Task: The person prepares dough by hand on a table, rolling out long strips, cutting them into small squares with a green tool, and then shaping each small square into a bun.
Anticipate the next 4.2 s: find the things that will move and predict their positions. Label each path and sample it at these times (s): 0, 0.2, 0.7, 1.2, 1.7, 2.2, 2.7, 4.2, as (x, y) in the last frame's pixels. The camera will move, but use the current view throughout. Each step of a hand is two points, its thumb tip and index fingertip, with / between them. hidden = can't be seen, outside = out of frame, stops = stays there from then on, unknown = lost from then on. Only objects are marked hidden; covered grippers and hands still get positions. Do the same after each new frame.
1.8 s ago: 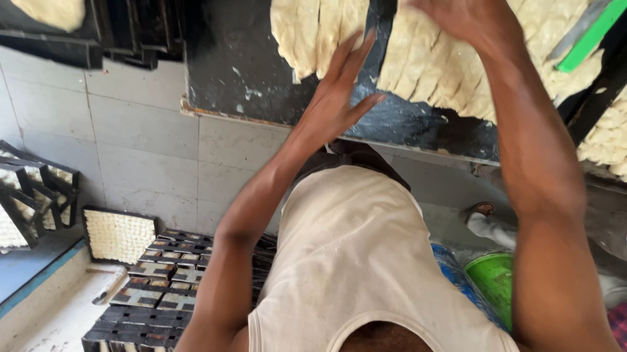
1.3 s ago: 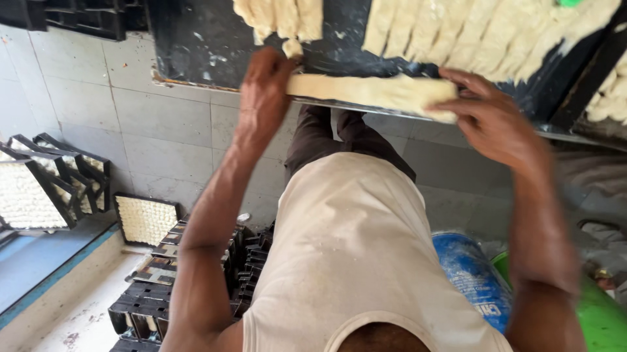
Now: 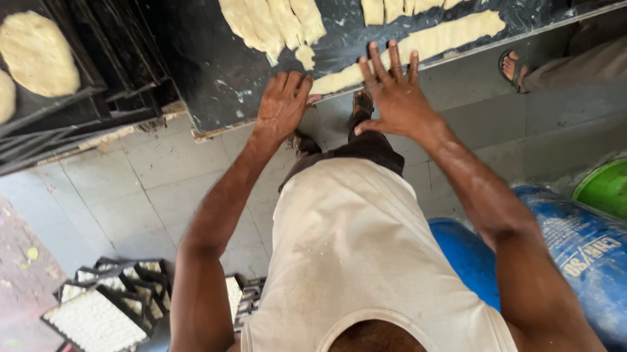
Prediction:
green dough cutter: hidden hidden hidden hidden (305, 16) outside outside hidden
long dough strip: (411, 51) (406, 55) (377, 64) (371, 48) (396, 46) (437, 31) hidden hidden
small dough square: hidden hidden hidden hidden hidden (278, 90) (278, 103) (341, 41)
left hand: (319, 102)/(310, 82) (317, 101)/(310, 77) (279, 105)/(273, 79) (297, 99)/(261, 59) (303, 93)/(288, 68) (276, 104)/(267, 74) (281, 104)/(275, 86) (341, 42)/(336, 19)
right hand: (358, 132)/(370, 60) (327, 142)/(337, 74) outside unknown

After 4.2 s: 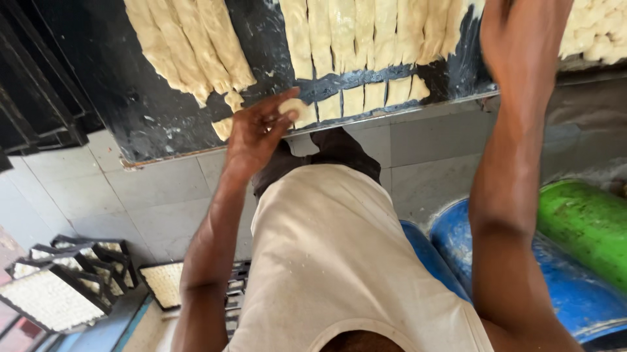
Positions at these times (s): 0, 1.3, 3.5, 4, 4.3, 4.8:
small dough square: (292, 108) (264, 80) hidden hidden hidden hidden
small dough square: hidden hidden (355, 113) (333, 106) (296, 93) (243, 119)
left hand: (292, 110)/(289, 85) (268, 79)/(269, 55) (349, 130)/(365, 117) (332, 108)/(334, 90) (300, 97)/(301, 77) (249, 122)/(257, 99)

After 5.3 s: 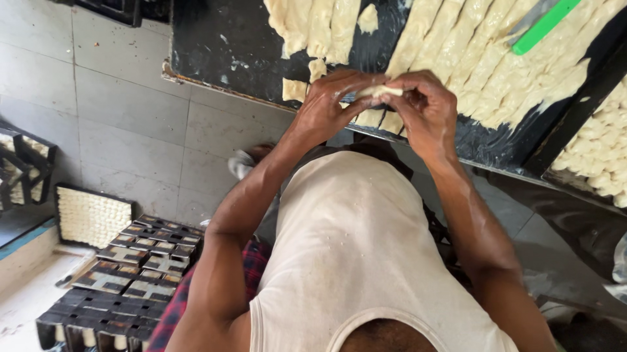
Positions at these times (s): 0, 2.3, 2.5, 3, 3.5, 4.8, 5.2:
small dough square: hidden (243, 24) (305, 57) (339, 83) (364, 84) hidden hidden
left hand: (374, 102)/(383, 75) (251, 31)/(245, 15) (302, 61)/(310, 38) (339, 87)/(359, 70) (356, 86)/(366, 69) (466, 35)/(486, 28) (314, 98)/(320, 81)
right hand: (381, 98)/(383, 86) (302, 20)/(299, 15) (317, 72)/(316, 64) (351, 96)/(345, 85) (375, 95)/(372, 88) unknown

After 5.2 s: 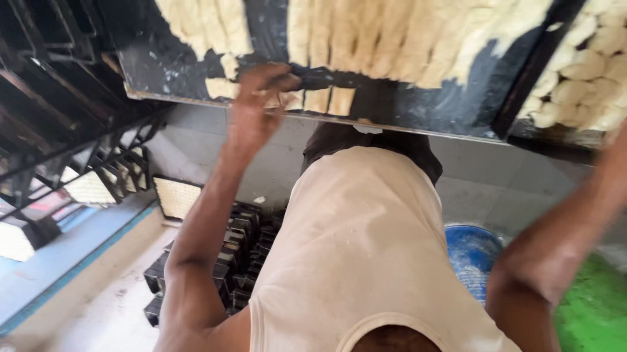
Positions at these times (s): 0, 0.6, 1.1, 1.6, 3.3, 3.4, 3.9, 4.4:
small dough square: (289, 100) (287, 70) (285, 45) (316, 74) hidden hidden hidden hidden
small dough square: hidden hidden hidden hidden (223, 98) (217, 95) (188, 82) (254, 133)
left hand: (295, 100)/(295, 82) (208, 30)/(212, 23) (287, 46)/(292, 30) (314, 84)/(333, 65) (229, 103)/(218, 89) (241, 116)/(229, 92) (192, 99)/(188, 68) (257, 142)/(267, 127)
right hand: (572, 43)/(574, 43) (268, 61)/(257, 49) (301, 100)/(292, 90) (323, 99)/(314, 85) (535, 49)/(554, 26) (377, 80)/(380, 59) (286, 122)/(281, 122) (252, 132)/(252, 123)

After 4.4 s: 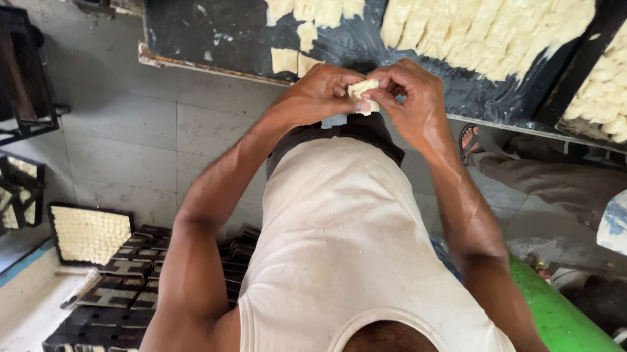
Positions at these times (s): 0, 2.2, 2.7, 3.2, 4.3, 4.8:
small dough square: (310, 66) (310, 66) (284, 38) (365, 59) (550, 91) hidden
left hand: (362, 105)/(373, 91) (303, 29)/(304, 7) (282, 46)/(275, 25) (359, 70)/(366, 42) (537, 92)/(541, 87) (546, 16)/(577, 14)

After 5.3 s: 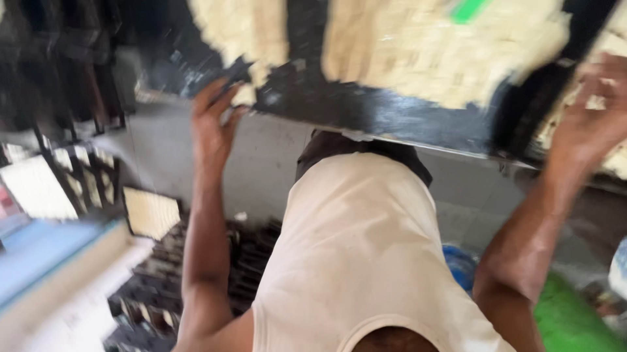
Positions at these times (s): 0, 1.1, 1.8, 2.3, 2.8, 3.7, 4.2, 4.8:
small dough square: (243, 95) (263, 91) (292, 100) (302, 103) (395, 110) hidden hidden hidden
long dough strip: hidden hidden hidden hidden hidden hidden (282, 18) (294, 30)
left hand: (245, 111)/(237, 87) (261, 94)/(263, 78) (289, 98)/(304, 82) (298, 103)/(304, 83) (387, 105)/(405, 95) (288, 75)/(294, 58) (180, 127)/(181, 113) (204, 81)/(175, 42)
right hand: (584, 81)/(580, 74) (388, 6)/outside (295, 117)/(282, 103) (300, 118)/(291, 110) (388, 138)/(396, 115) outside unknown

